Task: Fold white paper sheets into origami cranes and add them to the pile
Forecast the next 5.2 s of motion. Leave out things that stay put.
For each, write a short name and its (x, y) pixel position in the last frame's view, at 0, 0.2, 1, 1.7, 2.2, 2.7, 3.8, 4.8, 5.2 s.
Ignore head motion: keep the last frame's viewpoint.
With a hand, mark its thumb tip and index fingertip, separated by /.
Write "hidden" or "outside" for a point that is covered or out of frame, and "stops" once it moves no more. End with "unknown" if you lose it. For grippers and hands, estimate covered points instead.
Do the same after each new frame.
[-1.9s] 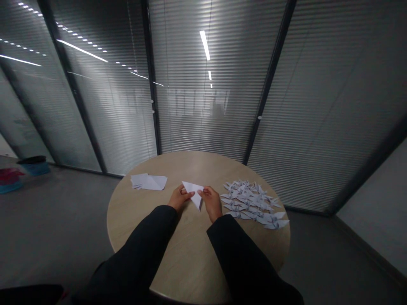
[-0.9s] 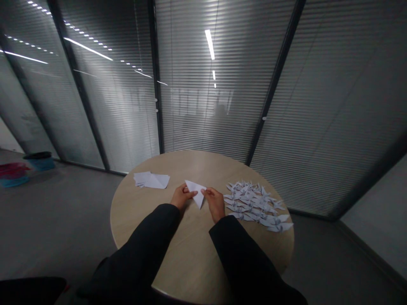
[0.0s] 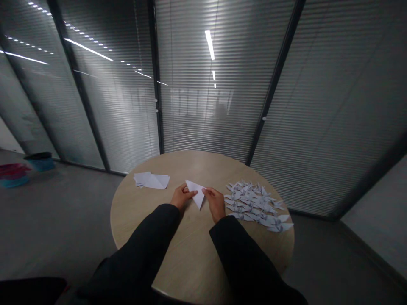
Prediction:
left hand: (199, 192)/(195, 187) (194, 187)/(191, 186) (183, 178)/(185, 184) (199, 191)/(198, 195) (203, 198)/(202, 203) (205, 204)/(204, 208) (204, 201)/(204, 203) (196, 188)/(194, 190) (195, 187)/(194, 189)
right hand: (203, 190)/(201, 191) (202, 190)/(201, 192) (202, 190)/(201, 192) (203, 189)/(202, 190) (206, 187)/(204, 188) (207, 187)/(206, 188) (209, 186)/(208, 187) (196, 194)/(197, 190) (193, 197)/(194, 191)

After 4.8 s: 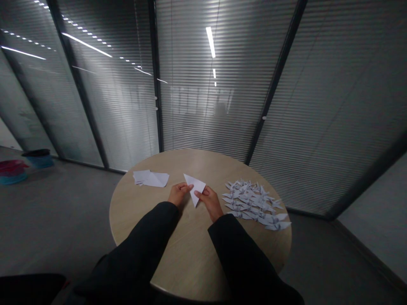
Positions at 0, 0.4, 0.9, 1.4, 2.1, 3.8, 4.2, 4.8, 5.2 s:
left hand: (195, 186)/(193, 188) (194, 185)/(193, 187) (177, 177)/(177, 175) (194, 188)/(195, 190) (195, 187)/(194, 191) (199, 193)/(196, 190) (196, 189)/(192, 191) (197, 189)/(193, 190) (195, 187)/(190, 189)
right hand: (195, 192)/(197, 188) (192, 195)/(193, 190) (192, 198)/(197, 190) (206, 183)/(202, 185) (202, 187)/(201, 191) (199, 189)/(199, 194) unknown

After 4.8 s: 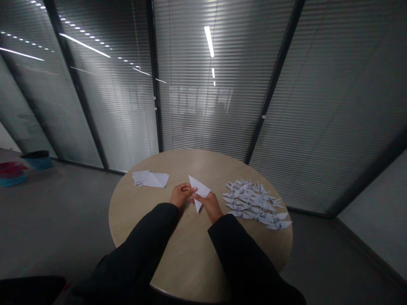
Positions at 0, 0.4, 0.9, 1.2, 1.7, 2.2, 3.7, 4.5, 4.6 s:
white paper folded into a triangle: (199, 191) (197, 192) (195, 195) (199, 192) (201, 192) (192, 182) (187, 183) hidden hidden
left hand: (197, 189)/(193, 190) (195, 187)/(190, 189) (181, 180)/(180, 181) (182, 178)/(184, 180) (196, 188)/(197, 193) (188, 181)/(185, 189) (175, 176)/(173, 178) unknown
right hand: (193, 194)/(192, 190) (192, 196)/(191, 193) (189, 201)/(189, 198) (192, 197)/(192, 194) (194, 193)/(194, 190) (192, 195)/(191, 196) (193, 197)/(196, 200) (194, 195)/(193, 189) (197, 196)/(198, 180)

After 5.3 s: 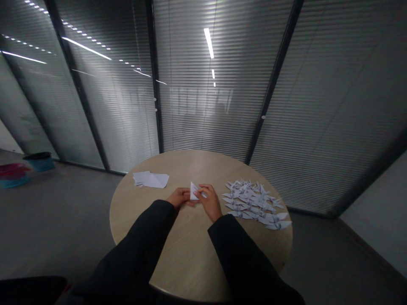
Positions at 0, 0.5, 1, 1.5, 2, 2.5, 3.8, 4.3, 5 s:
white paper folded into a triangle: (195, 192) (198, 194) (199, 200) (200, 201) (200, 203) (195, 196) stops
left hand: (197, 198)/(198, 194) (197, 194)/(201, 197) (200, 201)/(201, 203) (201, 199)/(202, 204) (201, 201)/(201, 206) (195, 190)/(193, 193) (195, 188)/(193, 193) (197, 191)/(194, 197) (197, 191)/(196, 197)
right hand: (196, 192)/(196, 193) (199, 190)/(201, 191) (197, 191)/(197, 190) (197, 190)/(197, 192) (198, 190)/(198, 191) (204, 188)/(202, 191) (201, 189)/(200, 190) (198, 190)/(197, 192) (201, 189)/(200, 190)

